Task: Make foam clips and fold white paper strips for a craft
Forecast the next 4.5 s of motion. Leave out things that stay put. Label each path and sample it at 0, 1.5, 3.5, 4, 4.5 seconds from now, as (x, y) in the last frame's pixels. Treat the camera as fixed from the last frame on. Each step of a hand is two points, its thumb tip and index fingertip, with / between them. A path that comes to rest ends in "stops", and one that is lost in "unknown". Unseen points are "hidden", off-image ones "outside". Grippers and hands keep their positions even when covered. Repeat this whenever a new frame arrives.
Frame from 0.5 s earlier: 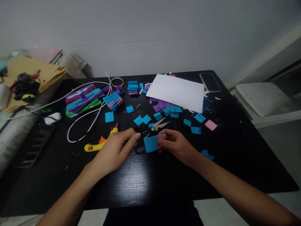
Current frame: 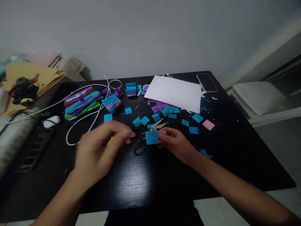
joined blue and pink foam clips: (156, 137) (158, 134) (142, 112) stops
blue foam clip: hidden hidden (160, 131) (160, 131) (151, 146)
left hand: (129, 143)/(135, 139) (152, 141)/(155, 132) (115, 134)/(113, 144) (117, 135)/(116, 143) (159, 145)/(156, 133)
right hand: (158, 135)/(158, 135) (155, 138)/(156, 132) (182, 113)/(184, 115) (179, 117)/(181, 117) (164, 113)/(167, 115)

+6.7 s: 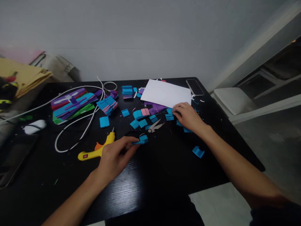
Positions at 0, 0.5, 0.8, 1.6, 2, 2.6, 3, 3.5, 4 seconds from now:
blue foam clip: (138, 142) (136, 145) (133, 142) (143, 156) (143, 154) (144, 153) (141, 153) (137, 148) (137, 169)
blue foam clip: (170, 111) (173, 108) (179, 103) (151, 154) (151, 154) (151, 154) (150, 150) (145, 145) (143, 164)
blue foam clip: (169, 117) (169, 117) (169, 117) (169, 117) (169, 118) (178, 103) (182, 100) (174, 119) (153, 164)
left hand: (136, 145)/(138, 141) (133, 148)/(138, 143) (135, 143)/(138, 138) (145, 159)/(146, 158) (145, 158)/(147, 157) (146, 158)/(147, 157) (144, 154)/(145, 151) (139, 147)/(143, 139) (140, 166)/(139, 163)
right hand: (174, 113)/(170, 114) (176, 107)/(171, 108) (181, 102)/(181, 102) (172, 117)/(169, 116) (171, 119)/(168, 117) (182, 104)/(175, 93) (182, 100)/(178, 97) (174, 116)/(172, 113) (152, 161)/(149, 160)

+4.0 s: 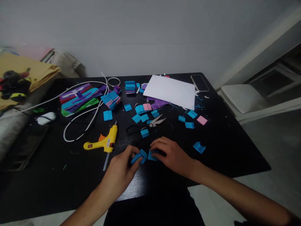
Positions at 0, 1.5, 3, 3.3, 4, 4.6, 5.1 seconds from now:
blue foam clip: (136, 158) (139, 164) (131, 161) (134, 162) (135, 163) (135, 160) (135, 160)
blue foam clip: (192, 114) (192, 114) (192, 114) (195, 114) (162, 156) stops
left hand: (141, 157)/(139, 155) (141, 166)/(145, 157) (132, 166)/(135, 155) (135, 168)/(138, 156) (138, 169)/(140, 156) (139, 167)/(140, 154) (134, 163)/(136, 154)
right hand: (152, 154)/(149, 152) (151, 159)/(149, 155) (193, 115)/(192, 108) (194, 115)/(192, 110) (163, 155)/(159, 152) (179, 133)/(177, 129) (204, 118)/(200, 116)

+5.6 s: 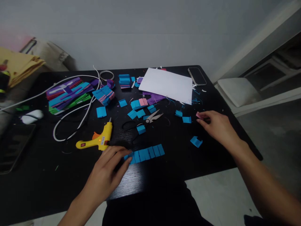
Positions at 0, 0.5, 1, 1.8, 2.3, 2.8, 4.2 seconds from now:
pink foam clip: (200, 116) (185, 127) (168, 142) (166, 151) (166, 151) (167, 148) (167, 148)
blue foam clip: (132, 114) (132, 114) (132, 114) (132, 114) (132, 114) (132, 114) (128, 105)
left hand: (128, 159)/(133, 153) (130, 158)/(135, 154) (133, 162)/(138, 157) (136, 164)/(142, 158) (133, 167)/(138, 159) (111, 136)/(110, 144) (99, 121)/(103, 119)
right hand: (198, 119)/(197, 116) (186, 126)/(183, 124) (172, 140)/(169, 139) (166, 155)/(161, 153) (164, 156)/(158, 150) (174, 107)/(172, 104) (124, 109)/(123, 106)

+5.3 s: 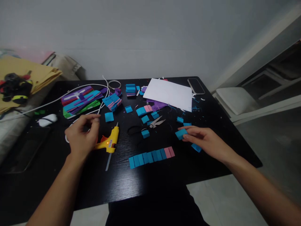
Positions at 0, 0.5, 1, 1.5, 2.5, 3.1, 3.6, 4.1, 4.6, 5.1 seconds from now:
blue foam clip: (181, 133) (181, 149) (177, 148) stops
blue foam clip with raised edges: (196, 148) (196, 148) (196, 148) (189, 126) hidden (187, 123) stops
blue foam clip: (187, 124) (187, 124) (187, 124) (186, 120) hidden (184, 116) stops
white paper sheet: (169, 94) (169, 94) (169, 94) (169, 94) (169, 94) (168, 90) (163, 86) (162, 88) (166, 76) (160, 104)
left hand: (97, 120)/(99, 116) (101, 121)/(103, 118) (103, 121)/(104, 118) (103, 122)/(105, 118) (107, 123)/(110, 121) (106, 123)/(110, 121) (106, 123)/(109, 121) (108, 124)/(110, 122) (109, 121)/(112, 119) (135, 117)/(136, 115)
right hand: (182, 135)/(181, 137) (180, 148)/(175, 148) (197, 133)/(195, 127) (189, 131)/(187, 124) (177, 110)/(176, 106) (161, 101)/(160, 98) (170, 87)/(168, 89) (164, 98)/(168, 99) (179, 75)/(179, 75) (183, 79)/(184, 80)

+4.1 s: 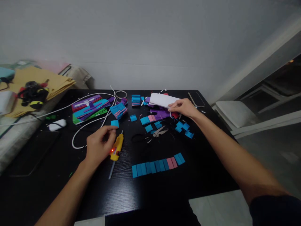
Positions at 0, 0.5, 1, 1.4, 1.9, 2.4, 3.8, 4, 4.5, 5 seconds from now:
white paper sheet: (166, 100) (171, 91) (166, 116) (159, 139) (168, 169) (164, 191) (161, 176) (163, 182) (164, 180) (164, 175)
left hand: (115, 132)/(117, 129) (117, 128)/(120, 127) (143, 127)/(143, 125) (139, 134)/(137, 128) (133, 141)/(135, 144) (148, 144)/(154, 153) (149, 156)/(150, 139) (149, 158)/(152, 139) (151, 157)/(153, 139) (151, 157)/(152, 136)
right hand: (167, 109)/(171, 110) (182, 91)/(182, 90) (186, 96)/(186, 96) (172, 128)/(169, 119) (179, 141)/(176, 141) (163, 176)/(149, 152) (164, 143)/(157, 137) (166, 145)/(161, 137) (167, 146)/(160, 132) (156, 142)/(155, 143)

